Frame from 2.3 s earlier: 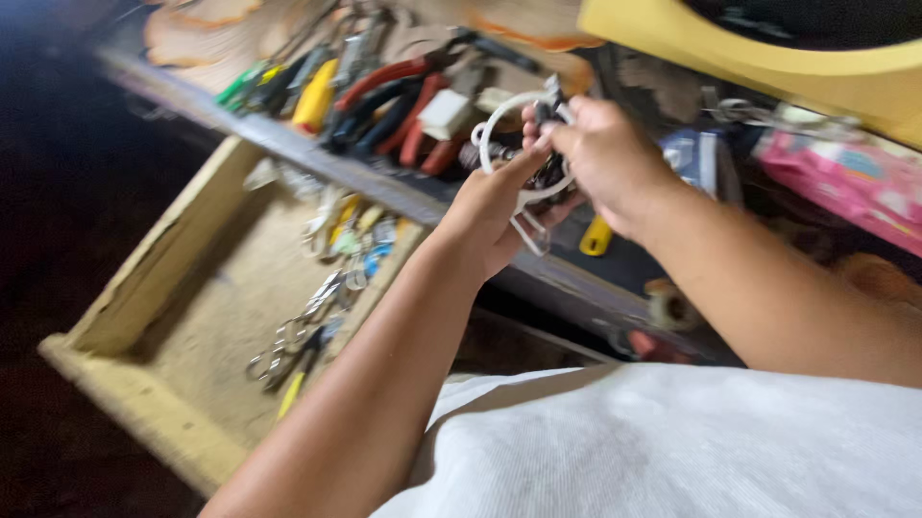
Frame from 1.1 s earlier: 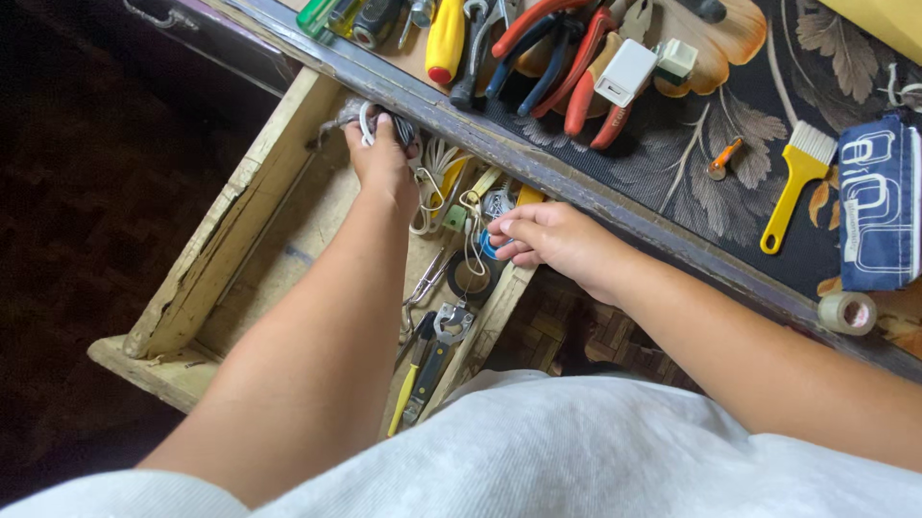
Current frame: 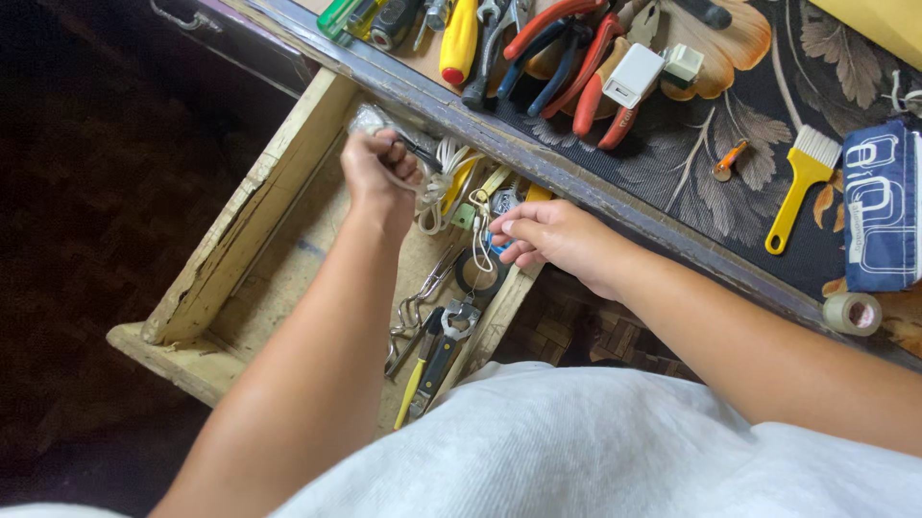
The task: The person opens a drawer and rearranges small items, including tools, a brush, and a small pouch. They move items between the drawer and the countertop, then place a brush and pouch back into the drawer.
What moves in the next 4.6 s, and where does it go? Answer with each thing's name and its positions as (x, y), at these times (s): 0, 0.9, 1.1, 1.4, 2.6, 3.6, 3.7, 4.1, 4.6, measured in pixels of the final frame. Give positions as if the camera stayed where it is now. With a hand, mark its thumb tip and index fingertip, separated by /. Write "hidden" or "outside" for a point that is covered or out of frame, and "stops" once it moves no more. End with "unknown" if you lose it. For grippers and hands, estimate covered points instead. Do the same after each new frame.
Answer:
white plastic ring with metal clip: (401, 170) (375, 165) (378, 159) (404, 186) (459, 178) (462, 186) (460, 205) (439, 190) (434, 189)
small coiled black cable: (418, 151) (432, 184) (449, 175) (451, 130) hidden (441, 134) stops
small dark metal tool: hidden (353, 164) (353, 153) (384, 181) (380, 109) (370, 110) hidden hidden hidden
small clear plastic bag: (372, 121) (372, 121) (372, 121) (372, 121) (372, 121) (372, 121) (372, 121) (383, 116) (361, 105)
left hand: (383, 135)/(389, 135) (335, 134)/(352, 158) (336, 130)/(352, 152) (372, 153)/(388, 176) (414, 134)/(396, 129) (375, 128)/(359, 106) (378, 132)/(373, 112) (391, 137)/(389, 110) (394, 160)/(403, 116)
right hand: (507, 224)/(492, 233) (452, 194)/(448, 196) (460, 193)/(459, 193) (449, 146)/(461, 129) (496, 181)/(486, 187) (506, 189)/(492, 193) (495, 181)/(483, 187) (417, 141)/(422, 153) (419, 128)/(429, 139)

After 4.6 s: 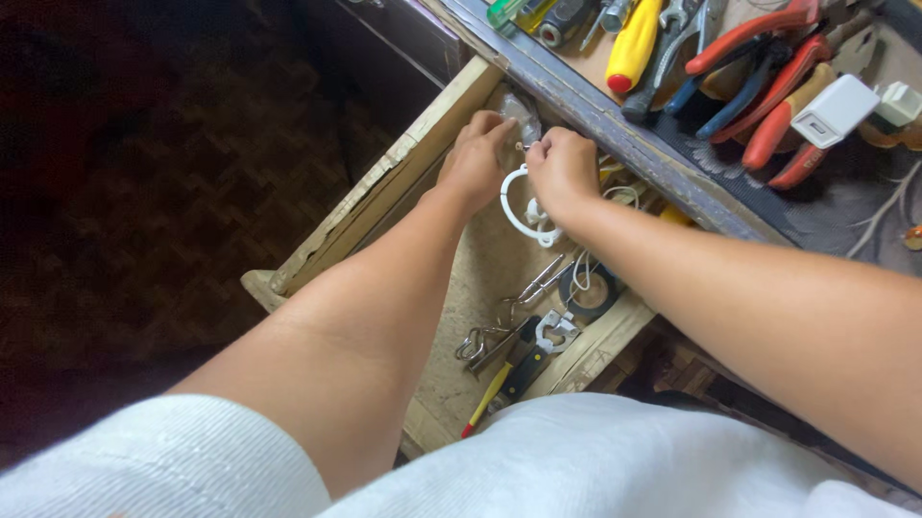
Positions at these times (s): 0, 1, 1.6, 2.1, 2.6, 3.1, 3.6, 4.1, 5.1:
white plastic ring with metal clip: (532, 204) (517, 202) (527, 236) (531, 237) (534, 238) (526, 218) (464, 178) (482, 156) (472, 149)
small dark metal tool: hidden (506, 99) (495, 96) (517, 115) (514, 106) hidden hidden hidden hidden
small clear plastic bag: (519, 118) (527, 136) (536, 135) (536, 135) (536, 135) (536, 135) (536, 135) (536, 135) (531, 149)
left hand: (495, 166)/(515, 123) (504, 124)/(511, 107) (507, 103)/(500, 112) (506, 92)/(503, 102) (500, 99)/(503, 99) (479, 123)/(489, 144) (447, 175)/(451, 184) (464, 173)/(463, 172) (512, 160)/(495, 121)
right hand: (532, 140)/(538, 152) (529, 161)/(542, 148) (526, 178)/(521, 180) (531, 182)/(525, 177) (534, 180)/(527, 183) (560, 190)/(549, 187) (571, 179)/(556, 178) (585, 218)/(567, 219) (589, 237)/(573, 232)

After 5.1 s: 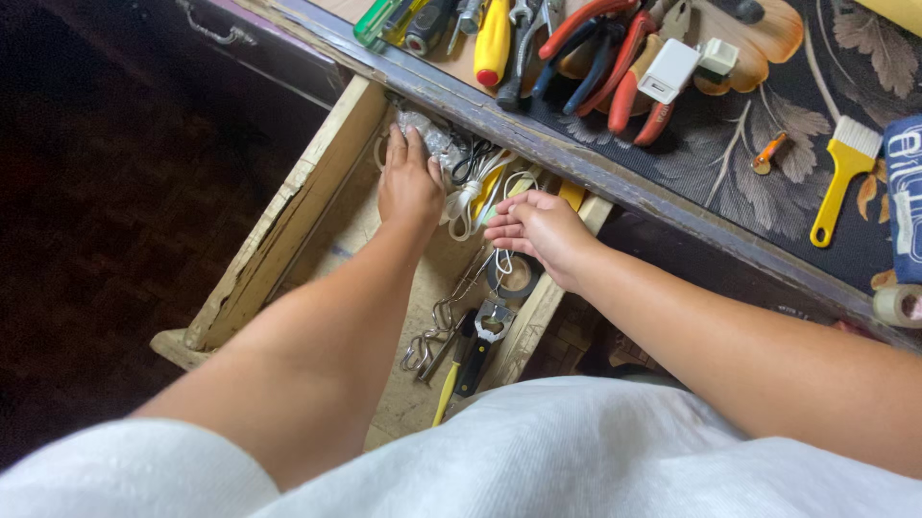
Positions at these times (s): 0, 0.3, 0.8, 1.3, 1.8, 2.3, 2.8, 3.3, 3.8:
small clear plastic bag: (434, 138) (445, 141) (430, 133) (429, 119) stops
dark blue strap bundle with white cord: hidden hidden outside outside outside outside outside outside (607, 80)
left hand: (433, 154)/(408, 121) (434, 156)/(411, 112) (432, 164)/(396, 119) (448, 164)/(435, 117) (823, 136)/(827, 129) outside (918, 134)/(907, 133) outside (675, 118)/(659, 134)
right hand: (516, 210)/(501, 208) (517, 210)/(501, 210) (521, 212)/(505, 214) (586, 197)/(569, 202) (895, 131)/(889, 122) outside outside outside (726, 148)/(706, 130)

